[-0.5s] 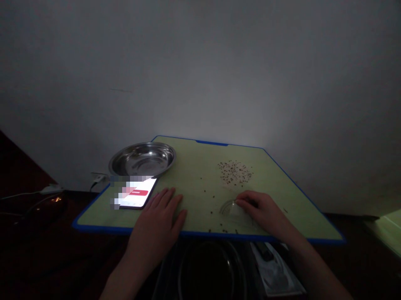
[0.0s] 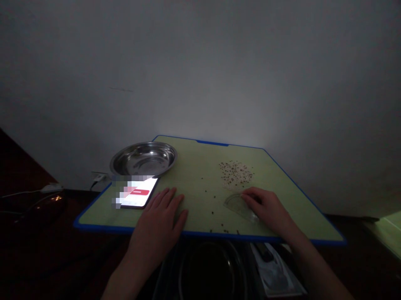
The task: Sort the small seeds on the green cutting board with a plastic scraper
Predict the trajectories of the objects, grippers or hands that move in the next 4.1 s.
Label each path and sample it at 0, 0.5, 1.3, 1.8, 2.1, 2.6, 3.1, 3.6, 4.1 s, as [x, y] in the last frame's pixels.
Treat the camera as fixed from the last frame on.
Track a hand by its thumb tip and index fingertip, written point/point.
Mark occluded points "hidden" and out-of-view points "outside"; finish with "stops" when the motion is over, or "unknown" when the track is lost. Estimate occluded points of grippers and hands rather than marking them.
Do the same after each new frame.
clear semicircular plastic scraper: [239, 206] [234, 200] [228, 196] [228, 201] [229, 207] [224, 210] [221, 210] [219, 209] [217, 203]
right hand: [241, 196]/[238, 201] [241, 192]/[239, 198] [233, 187]/[232, 192] [232, 194]/[231, 200] [230, 197]/[230, 202] [228, 197]/[227, 204] [223, 201]/[223, 207] [222, 198]/[222, 204] [222, 193]/[221, 199]

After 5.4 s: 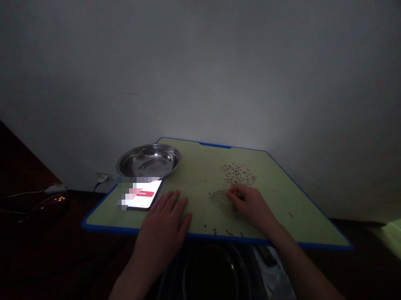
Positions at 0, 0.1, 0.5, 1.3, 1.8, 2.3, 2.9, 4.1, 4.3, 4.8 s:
clear semicircular plastic scraper: [223, 202] [225, 199] [236, 189] [228, 180] [248, 196] [247, 177] [257, 168] [200, 178] [204, 188] [217, 217]
left hand: [188, 215]/[188, 201] [188, 215]/[188, 201] [188, 214]/[187, 200] [184, 197]/[186, 188] [185, 197]/[187, 188] [185, 197]/[187, 189] [184, 199]/[188, 189] [190, 199]/[189, 189] stops
right hand: [229, 193]/[229, 199] [232, 190]/[232, 196] [240, 182]/[241, 190] [232, 173]/[233, 177] [248, 186]/[250, 190] [249, 168]/[247, 172] [264, 157]/[259, 167] [198, 171]/[196, 171] [202, 181]/[199, 181] [211, 208]/[207, 208]

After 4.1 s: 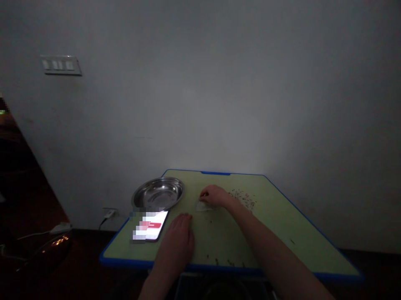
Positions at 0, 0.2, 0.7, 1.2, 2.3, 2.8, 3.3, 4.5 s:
clear semicircular plastic scraper: [204, 206] [207, 216] [219, 245] [225, 253] [238, 249] [247, 246] [298, 227] [294, 234]
right hand: [201, 200]/[199, 200] [204, 209]/[202, 209] [214, 235]/[210, 236] [219, 243]/[217, 245] [234, 238]/[233, 243] [244, 234]/[246, 242] [305, 218]/[305, 226] [301, 222]/[295, 226]

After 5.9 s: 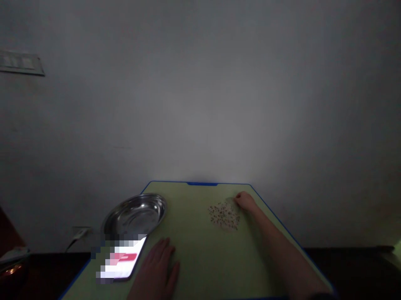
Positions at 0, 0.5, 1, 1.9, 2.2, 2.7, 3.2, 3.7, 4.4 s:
clear semicircular plastic scraper: [232, 205] [209, 208] [200, 222] [231, 232] [215, 230] [230, 229] [239, 233] [247, 237] [242, 241]
pile of small seeds: [224, 216] [218, 217] [207, 231] [220, 239] [213, 244] [223, 241] [230, 238] stops
right hand: [232, 199]/[234, 197] [207, 200]/[208, 199] [198, 217]/[196, 217] [235, 226]/[231, 226] [220, 227]/[217, 223] [234, 224]/[231, 220] [247, 225]/[242, 222] [252, 231]/[248, 229] [248, 234]/[245, 234]

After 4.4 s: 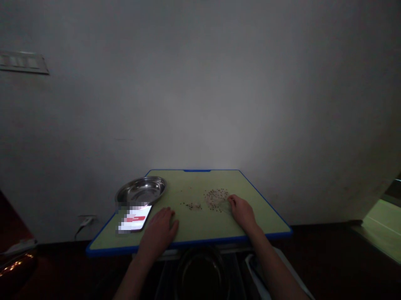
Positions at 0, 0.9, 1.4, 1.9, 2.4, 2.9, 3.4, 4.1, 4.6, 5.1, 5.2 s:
clear semicircular plastic scraper: [226, 206] [225, 211] [225, 214] [227, 218] [226, 216] [226, 214] [222, 218] [213, 212] [210, 216] [226, 227] [225, 227]
right hand: [231, 200]/[229, 201] [229, 204]/[231, 207] [230, 208]/[232, 213] [231, 212]/[233, 216] [231, 209]/[233, 213] [230, 207]/[231, 212] [227, 210]/[228, 214] [217, 205]/[220, 208] [214, 209]/[217, 211] [227, 216]/[231, 220] [226, 216]/[230, 220]

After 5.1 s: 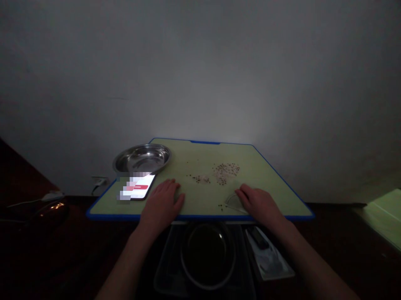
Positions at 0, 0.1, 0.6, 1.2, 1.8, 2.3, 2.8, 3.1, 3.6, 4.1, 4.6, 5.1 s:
clear semicircular plastic scraper: [234, 203] [233, 202] [222, 200] [217, 205] [226, 195] [217, 185] [223, 169] [199, 172] [221, 170] [220, 169] [213, 167] [207, 170]
pile of small seeds: [225, 172] [225, 172] [225, 172] [225, 172] [225, 172] [225, 172] [225, 172] [225, 172] [225, 172] [218, 170] [224, 179] [235, 169]
right hand: [237, 192]/[241, 197] [235, 192]/[239, 196] [226, 190]/[230, 194] [219, 193]/[224, 198] [230, 185]/[232, 191] [222, 180]/[225, 183] [226, 163]/[227, 166] [202, 164]/[202, 168] [224, 162]/[223, 165] [223, 163]/[223, 165] [218, 161]/[217, 163] [210, 164]/[209, 167]

